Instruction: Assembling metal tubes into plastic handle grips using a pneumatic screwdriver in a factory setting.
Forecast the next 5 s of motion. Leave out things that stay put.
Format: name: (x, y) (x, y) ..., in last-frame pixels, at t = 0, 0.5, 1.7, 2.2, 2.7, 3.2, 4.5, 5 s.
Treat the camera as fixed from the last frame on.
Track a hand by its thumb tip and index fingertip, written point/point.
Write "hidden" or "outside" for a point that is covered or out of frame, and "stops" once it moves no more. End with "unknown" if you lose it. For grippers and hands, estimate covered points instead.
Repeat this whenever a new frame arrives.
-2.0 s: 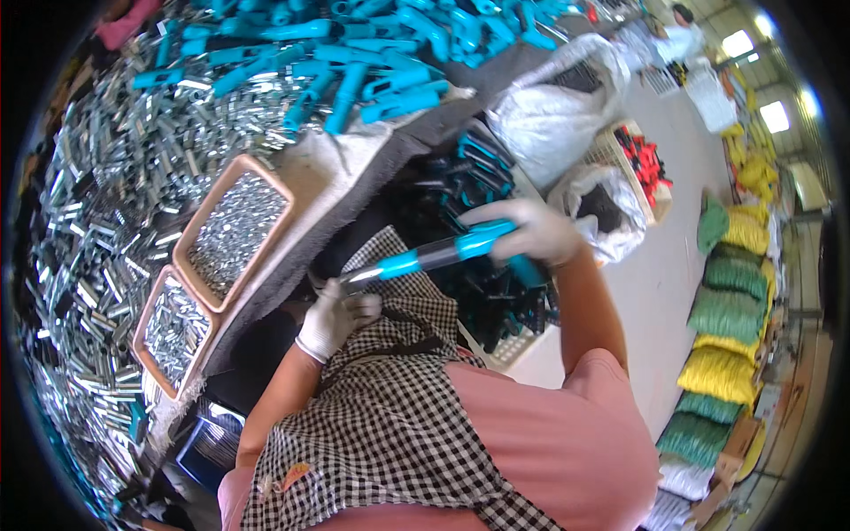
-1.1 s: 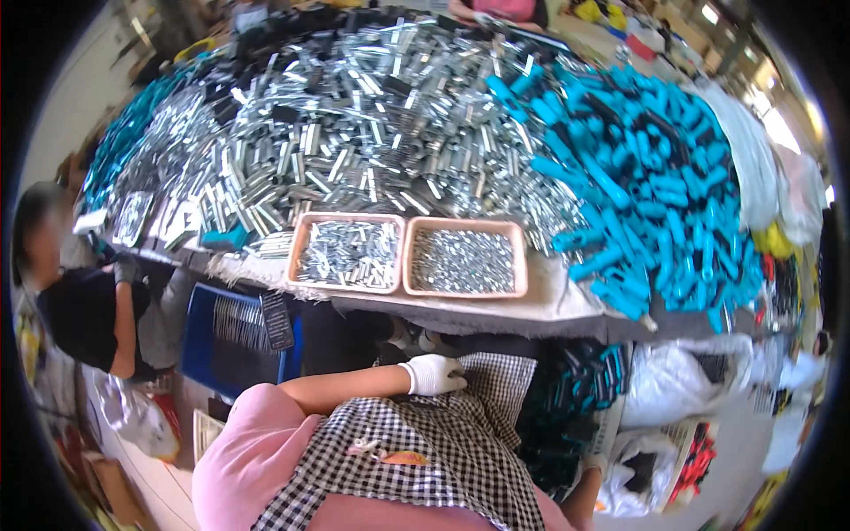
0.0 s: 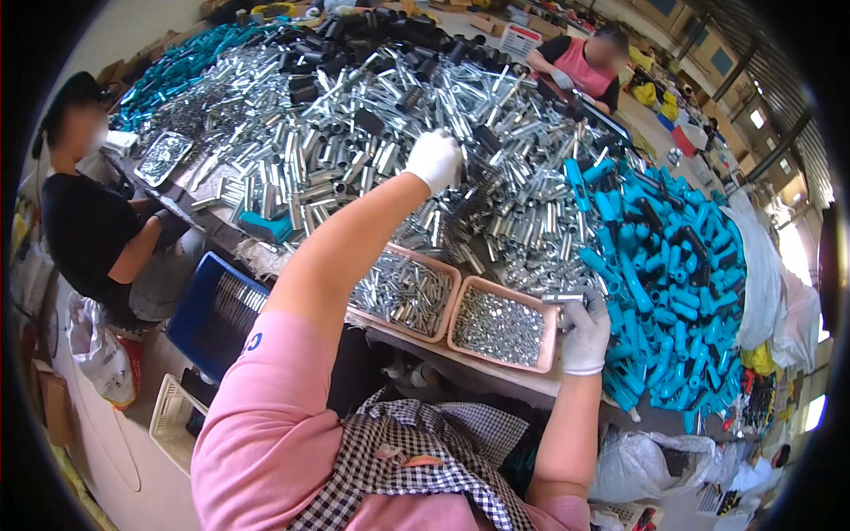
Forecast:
slotted silver metal tube: hidden (467, 377) (464, 395) (456, 414) (437, 407) (409, 403) (432, 386) (418, 397)
left hand: (448, 164)/(451, 164) (478, 383)/(490, 368) (437, 375)/(434, 361) (424, 422)/(436, 397) (430, 424)/(423, 403) (367, 378)/(369, 344) (289, 317)/(287, 317) (263, 314)/(259, 316)
right hand: (570, 301)/(569, 294) (456, 384)/(463, 363) (496, 418)/(501, 414) (467, 423)/(463, 400) (444, 412)/(433, 376) (413, 416)/(417, 395) (430, 406)/(434, 394) (417, 414)/(424, 395)

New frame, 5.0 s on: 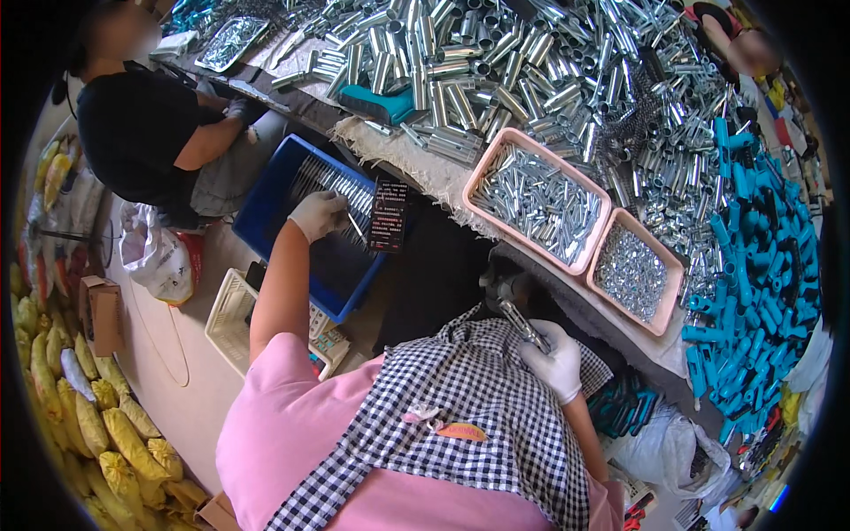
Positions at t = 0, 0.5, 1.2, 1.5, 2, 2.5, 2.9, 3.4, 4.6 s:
slotted silver metal tube: (525, 327) (531, 341) (552, 353) (561, 350) (587, 356) (620, 374) (637, 388) (636, 384) hidden
thin metal rod: (353, 223) (480, 270) (515, 295) (537, 313) hidden hidden hidden hidden hidden
teal plastic sleeve: hidden hidden hidden hidden hidden hidden (703, 322) (686, 284) (548, 354)
left hand: (348, 208)/(343, 209) (476, 246)/(469, 237) (518, 273)/(511, 277) (538, 289)/(539, 306) (587, 308)/(570, 317) (640, 346)/(617, 345) (686, 329)/(702, 308) (675, 290)/(689, 266) (556, 331)/(540, 331)
right hand: (521, 346)/(531, 325) (528, 356)/(542, 339) (549, 365)/(564, 351) (557, 365)/(572, 352) (580, 371)/(596, 359) (606, 383)/(620, 375) (627, 400)/(636, 393) (625, 396)/(637, 389) (532, 371)/(545, 339)

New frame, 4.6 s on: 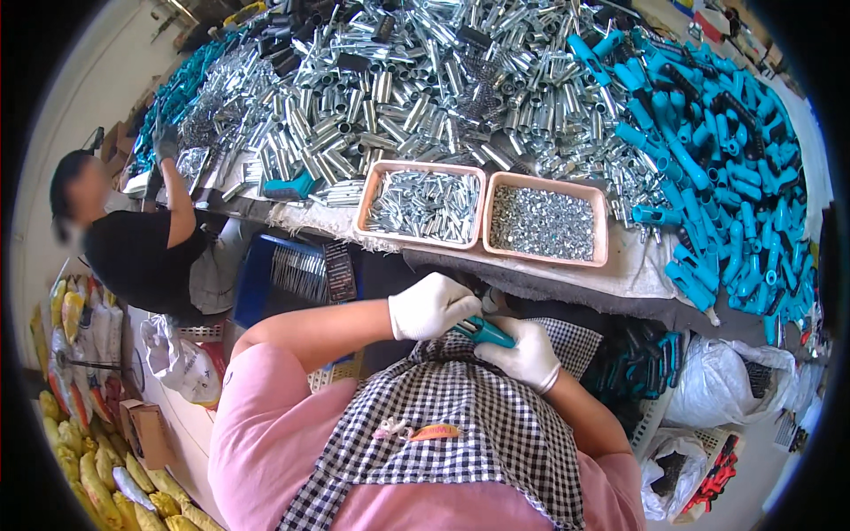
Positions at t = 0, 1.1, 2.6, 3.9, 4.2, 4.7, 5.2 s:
teal plastic sleeve: (486, 332) (503, 335) (517, 305) (518, 332) (519, 345) (569, 305) (552, 294)
left hand: (476, 305)/(469, 313) (490, 303)/(488, 308) (527, 242)/(536, 218) (486, 336)/(513, 309) (490, 343)/(507, 326) (514, 223)/(511, 222) (503, 212)/(519, 208)
right hand: (476, 352)/(484, 320) (490, 348)/(504, 326) (532, 344)/(542, 308) (520, 353)/(521, 319) (516, 362)/(524, 303) (570, 341)/(573, 299) (565, 322)/(551, 290)

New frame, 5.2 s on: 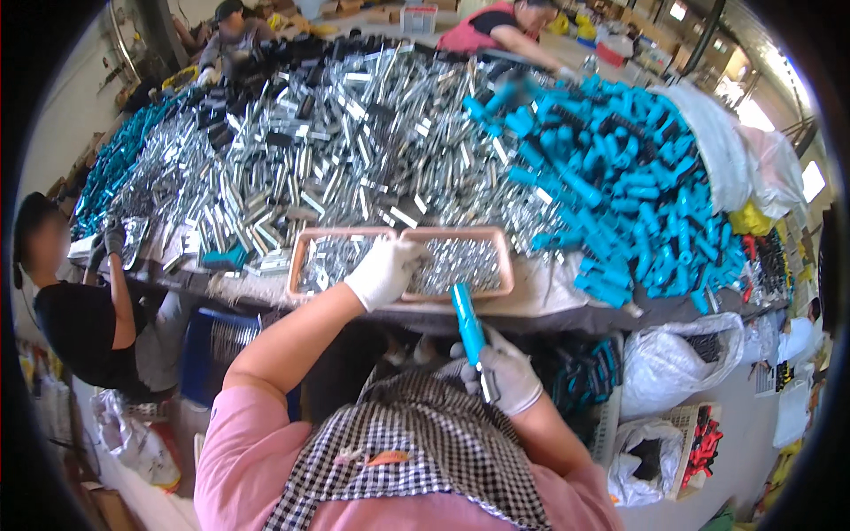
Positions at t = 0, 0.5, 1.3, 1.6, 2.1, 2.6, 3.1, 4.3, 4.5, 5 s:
slotted silver metal tube: (486, 382) (476, 398) hidden hidden (462, 367) (430, 380) (385, 395) hidden hidden hidden
teal plastic sleeve: (467, 325) (455, 354) (433, 365) (445, 304) (441, 305) (409, 340) (393, 369) (409, 329) (421, 336) (433, 323)
black rubber grip: (305, 108) (305, 108) (305, 108) (305, 108) (313, 105) (395, 301) (402, 337) (414, 325) (427, 333) (429, 326)
left hand: (414, 264)/(427, 259) (436, 350)/(439, 340) (410, 376)/(411, 355) (400, 233)/(386, 205) (326, 112)/(308, 96) (387, 293)/(400, 274) (405, 312)/(424, 315) (421, 348)/(407, 326) (427, 362)/(417, 338) (437, 348)/(432, 322)
right hand: (482, 345)/(467, 324) (459, 367)/(446, 340) (438, 391)/(441, 342) (450, 339)/(446, 300) (456, 331)/(438, 315) (421, 346)/(399, 332) (426, 372)/(418, 361) (426, 310)/(432, 301) (439, 354)/(436, 302) (573, 189)/(587, 190)

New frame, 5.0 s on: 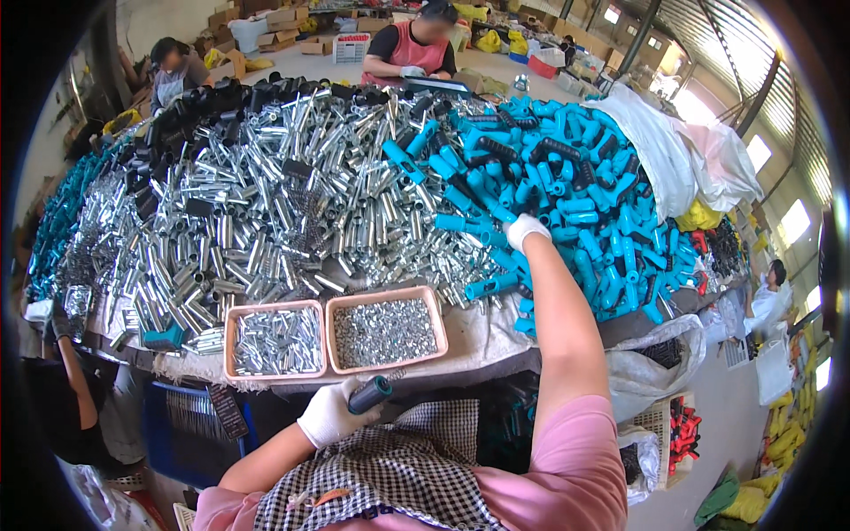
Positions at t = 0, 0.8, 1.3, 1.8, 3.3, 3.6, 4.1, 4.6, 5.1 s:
slotted silver metal tube: hidden hidden (260, 419) hidden hidden hidden (288, 463) hidden hidden
black rubber grip: (368, 396) (343, 398) (334, 414) (352, 437) (341, 412) (352, 404) (353, 457) (348, 445) (348, 427)
teal pistol-shaped handle: (511, 220) (510, 362) (445, 398) (411, 428) (414, 400) (415, 418) (401, 442) (391, 427) (403, 414)
dark coil spring: hidden (387, 382) (377, 398) hidden hidden hidden hidden hidden hidden
left hand: (380, 417)/(371, 391) (339, 412)/(329, 388) (322, 421)/(318, 402) (346, 446)/(342, 424) (315, 386)/(313, 381) (322, 385)/(320, 381) (341, 475)/(331, 465) (343, 457)/(337, 437) (338, 431)/(334, 420)
right hand: (505, 225)/(521, 222) (492, 383)/(463, 326) (438, 413)/(430, 380) (419, 443)/(396, 419) (413, 395)/(380, 407) (421, 418)/(391, 400) (408, 453)/(384, 442) (394, 447)/(378, 428) (422, 385)/(408, 356)

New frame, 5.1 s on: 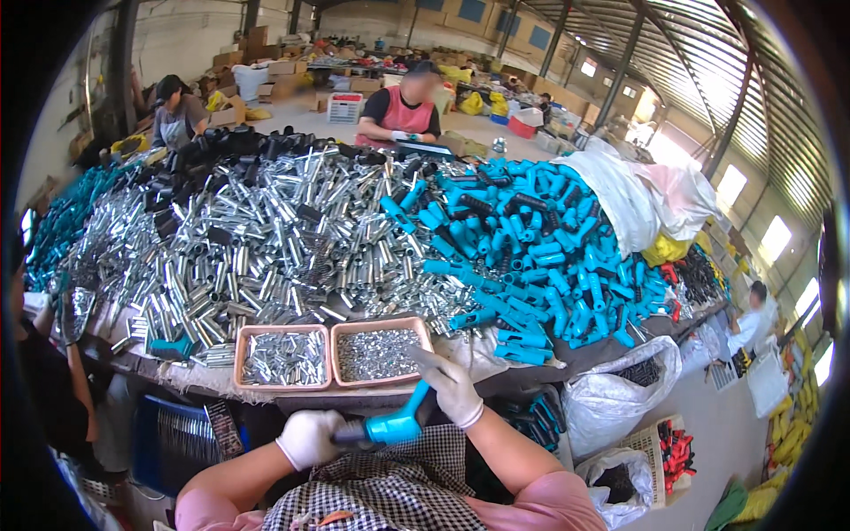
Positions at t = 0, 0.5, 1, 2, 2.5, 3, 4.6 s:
black rubber grip: (349, 433) (365, 464) (349, 439) (348, 382) hidden hidden hidden
teal pistol-shaped handle: (400, 419) (412, 450) (382, 435) (377, 419) hidden hidden hidden
silver metal tube: hidden hidden hidden hidden (325, 383) (342, 409) (383, 443)
short silver metal fitting: hidden hidden hidden hidden hidden (423, 322) (407, 429)
left hand: (338, 442)/(335, 431) (351, 460)/(353, 448) (341, 448)/(337, 436) (289, 343)/(288, 308) (327, 392)/(333, 400) (346, 416)/(359, 412) (392, 455)/(390, 438)
right hand: (417, 387)/(406, 363) (422, 410)/(398, 386) (407, 423)/(382, 398) (369, 439)/(364, 393) (435, 309)/(445, 288) (426, 329)/(420, 320) (405, 447)/(401, 428)

